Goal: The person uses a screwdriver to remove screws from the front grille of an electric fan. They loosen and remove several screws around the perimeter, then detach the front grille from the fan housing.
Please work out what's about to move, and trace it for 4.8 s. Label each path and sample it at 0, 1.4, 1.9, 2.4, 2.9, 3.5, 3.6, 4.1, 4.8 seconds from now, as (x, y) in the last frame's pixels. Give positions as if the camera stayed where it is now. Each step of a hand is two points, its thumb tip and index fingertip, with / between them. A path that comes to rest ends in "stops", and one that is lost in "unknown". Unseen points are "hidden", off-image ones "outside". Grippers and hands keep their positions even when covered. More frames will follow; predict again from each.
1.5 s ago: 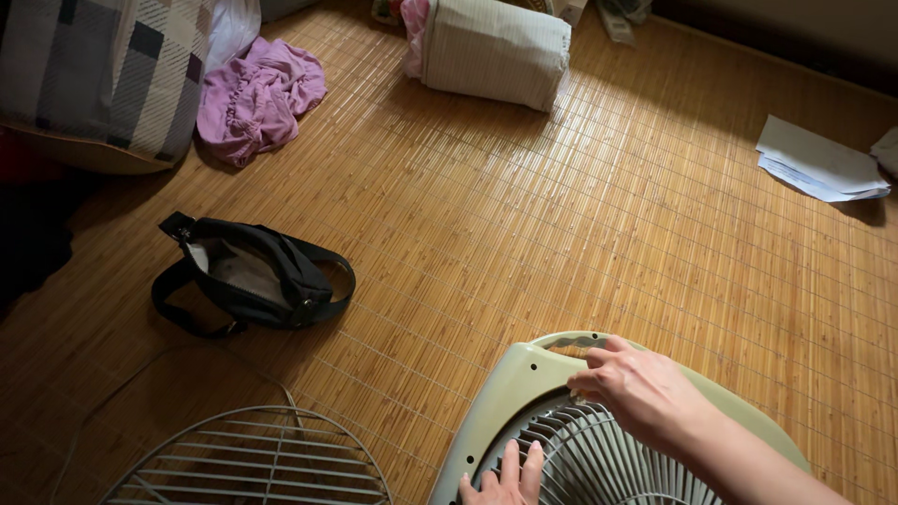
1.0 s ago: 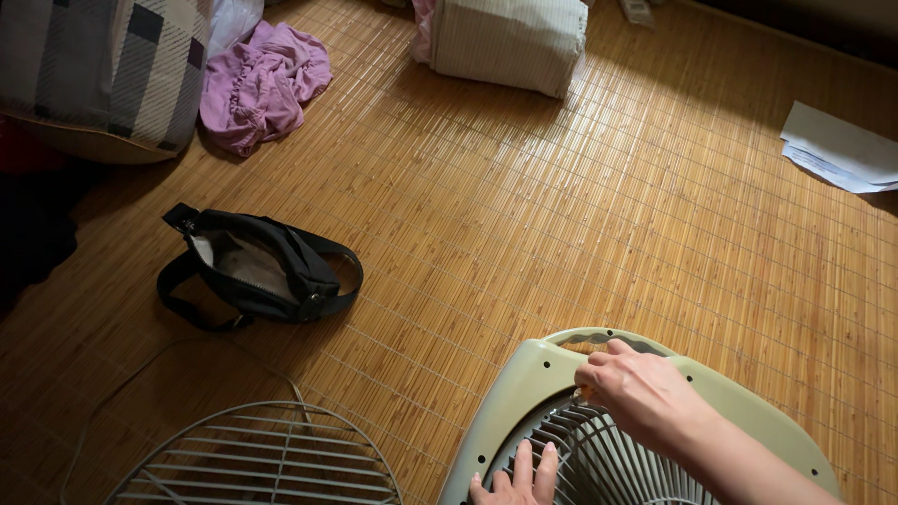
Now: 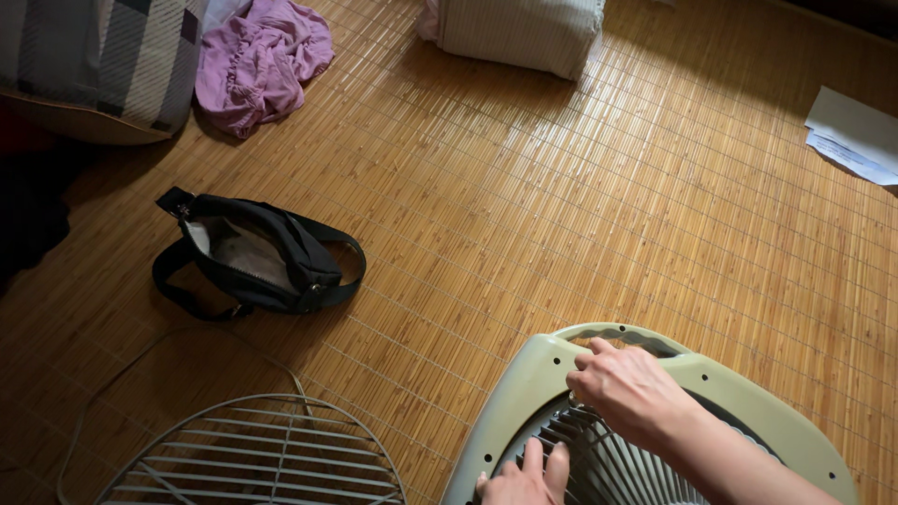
left hand: (555, 483)/(554, 449) (494, 436)/(513, 379) (496, 425)/(513, 378) (495, 421)/(513, 375) (494, 425)/(514, 379) (490, 419)/(514, 373) stops
right hand: (589, 395)/(590, 391) (589, 393)/(591, 391) (590, 397)/(590, 394) (584, 398)/(596, 400) (566, 410)/(573, 395) (573, 405)/(583, 385) (577, 406)/(575, 391) (574, 406)/(573, 392) (564, 404)/(578, 397)

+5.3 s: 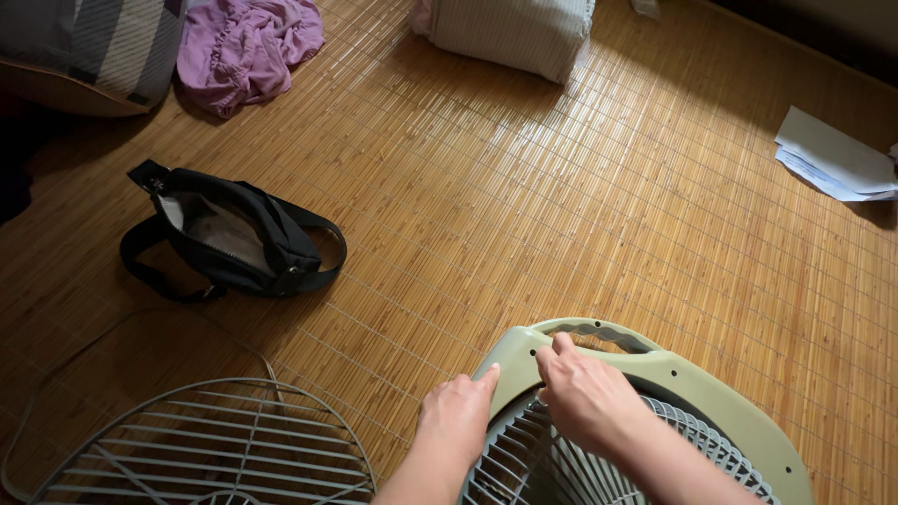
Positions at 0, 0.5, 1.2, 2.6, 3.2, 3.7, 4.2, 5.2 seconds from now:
right hand: (544, 399)/(558, 377) (571, 381)/(565, 377) (536, 383)/(557, 382) (538, 382)/(573, 382) (570, 393)/(553, 382) (566, 388)/(580, 383) (546, 390)/(574, 385) (548, 401)/(566, 399)

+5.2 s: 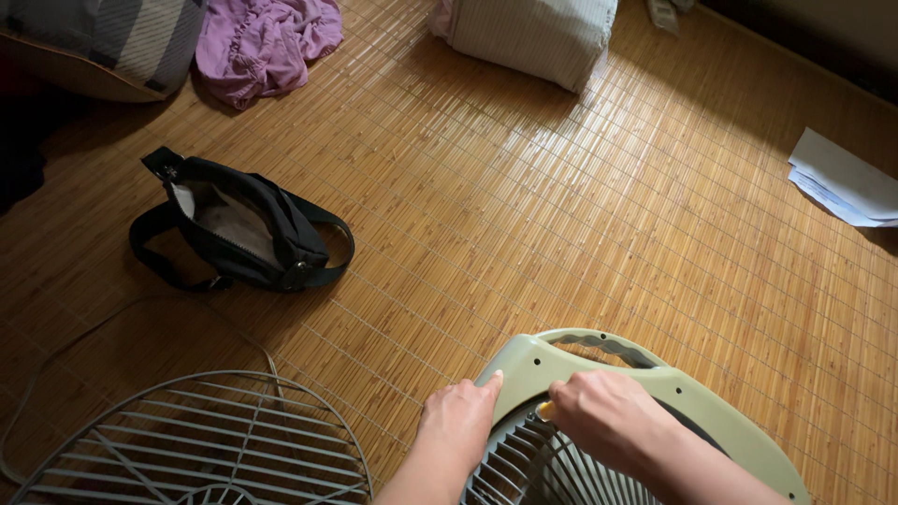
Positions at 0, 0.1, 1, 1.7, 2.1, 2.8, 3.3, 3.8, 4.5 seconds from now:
right hand: (552, 414)/(570, 413) (548, 414)/(573, 413) (540, 394)/(565, 389) (554, 400)/(567, 398) (536, 382)/(558, 377) (546, 408)/(556, 393) (548, 402)/(565, 392) (559, 393)/(569, 392) (544, 408)/(568, 398)

